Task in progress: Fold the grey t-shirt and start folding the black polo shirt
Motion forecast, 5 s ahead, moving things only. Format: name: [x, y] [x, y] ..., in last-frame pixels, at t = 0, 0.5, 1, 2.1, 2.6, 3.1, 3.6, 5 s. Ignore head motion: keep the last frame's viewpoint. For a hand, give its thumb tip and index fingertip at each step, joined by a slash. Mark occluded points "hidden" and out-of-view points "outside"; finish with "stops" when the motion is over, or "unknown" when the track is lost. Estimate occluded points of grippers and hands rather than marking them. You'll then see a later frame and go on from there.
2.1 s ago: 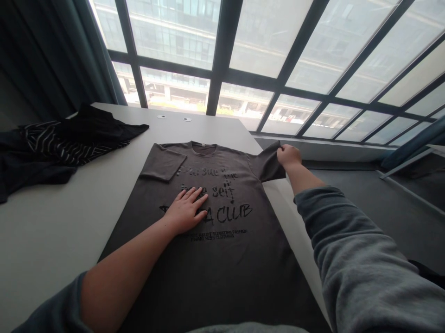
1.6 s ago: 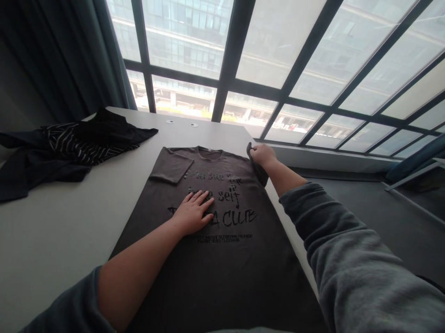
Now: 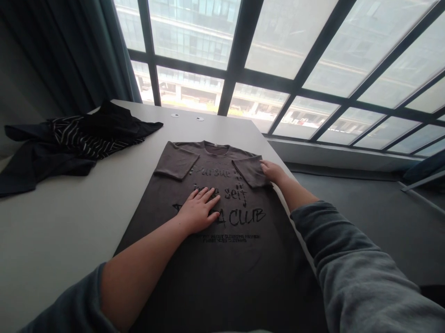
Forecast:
grey printed t-shirt: [219, 220] [215, 212] stops
left hand: [219, 214]/[220, 197] [217, 213]/[219, 197] [256, 179]/[253, 177] [264, 160]/[258, 153] [269, 172]/[264, 166] [267, 173]/[257, 164] [268, 174]/[261, 167] [156, 286]/[161, 255]
right hand: [261, 165]/[259, 162] [266, 193]/[267, 182] [268, 201]/[268, 188] [266, 214]/[265, 202] [276, 219]/[269, 207] [288, 327]/[279, 269] outside/[277, 278] [276, 287]/[265, 258]

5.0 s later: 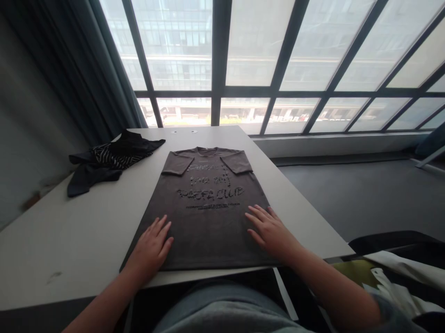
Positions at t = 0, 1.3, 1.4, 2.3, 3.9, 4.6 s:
left hand: [170, 239]/[171, 224] [160, 236]/[160, 221] [165, 221]/[166, 208] [147, 247]/[147, 229] [128, 268]/[133, 268] [136, 254]/[139, 256]
right hand: [249, 231]/[243, 217] [243, 205]/[249, 190] [237, 198]/[244, 186] [254, 231]/[257, 213] [167, 165]/[167, 159] [182, 154]/[184, 152]

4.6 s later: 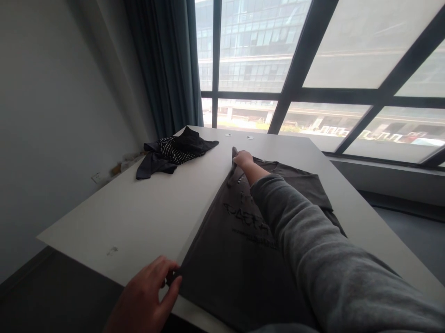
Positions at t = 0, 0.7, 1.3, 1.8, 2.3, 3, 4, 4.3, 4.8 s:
grey printed t-shirt: [264, 227] [274, 233] [267, 230] stops
left hand: [177, 276]/[179, 277] [224, 301]/[229, 294] [226, 270]/[238, 247] [227, 278]/[240, 249] [241, 229]/[243, 214] [249, 246]/[254, 224] [257, 247]/[256, 224] [241, 294]/[252, 265] outside/[252, 319]
right hand: [235, 160]/[236, 159] [254, 172]/[254, 170] [239, 167]/[241, 161] [238, 162]/[241, 157] [240, 167]/[240, 159] [238, 167]/[237, 161] [238, 187]/[237, 176] stops

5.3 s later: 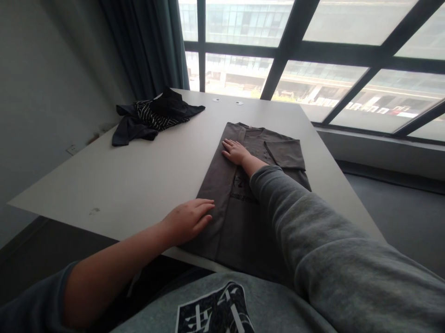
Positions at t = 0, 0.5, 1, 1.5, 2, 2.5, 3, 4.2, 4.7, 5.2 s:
grey printed t-shirt: [247, 188] [247, 188] [247, 188] [247, 188] [247, 188] [247, 188] [247, 188] [245, 189] [243, 189] [237, 190]
left hand: [210, 217]/[215, 209] [213, 244]/[225, 221] [227, 195]/[231, 181] [230, 211]/[234, 192] [230, 194]/[224, 202] [222, 189]/[225, 185] [225, 205]/[236, 199] [327, 280]/[328, 280] [289, 258]/[288, 257] [229, 244]/[231, 243]
right hand: [222, 152]/[222, 142] [221, 152]/[222, 142] [223, 151]/[221, 143] [222, 152]/[222, 143] [234, 142]/[234, 139] [237, 146]/[237, 146] [248, 145]/[248, 142] [291, 153]/[291, 150] [279, 132]/[274, 131] unknown

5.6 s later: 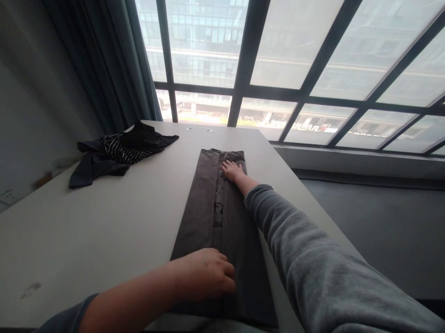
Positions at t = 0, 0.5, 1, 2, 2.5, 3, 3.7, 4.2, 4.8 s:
left hand: [226, 297]/[222, 294] [250, 232]/[250, 213] [252, 240]/[252, 218] [239, 237]/[235, 237] [189, 277]/[209, 262] [165, 299]/[171, 295] [164, 304]/[167, 308] [166, 301]/[174, 285] [179, 294]/[190, 285]
right hand: [222, 166]/[223, 163] [230, 160]/[233, 155] [230, 158]/[233, 154] [236, 264]/[228, 232] [255, 332]/[238, 296] [269, 323]/[260, 321] [280, 325]/[274, 327] [276, 328]/[257, 309] [263, 311]/[246, 283]

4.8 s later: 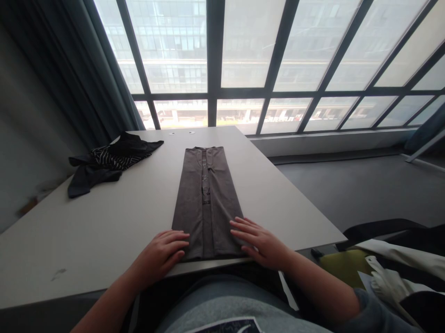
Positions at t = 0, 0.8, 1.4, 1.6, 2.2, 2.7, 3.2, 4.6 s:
left hand: [181, 251]/[189, 246] [205, 185]/[203, 178] [201, 236]/[205, 217] [198, 249]/[205, 228] [193, 260]/[197, 252] [174, 262]/[183, 255] [172, 259]/[178, 265] [174, 241]/[182, 250]
right hand: [243, 247]/[229, 231] [206, 187]/[208, 177] [214, 238]/[209, 214] [219, 256]/[210, 229] [246, 253]/[239, 254] [253, 253]/[245, 251] [256, 249]/[252, 251] [257, 230]/[244, 230]

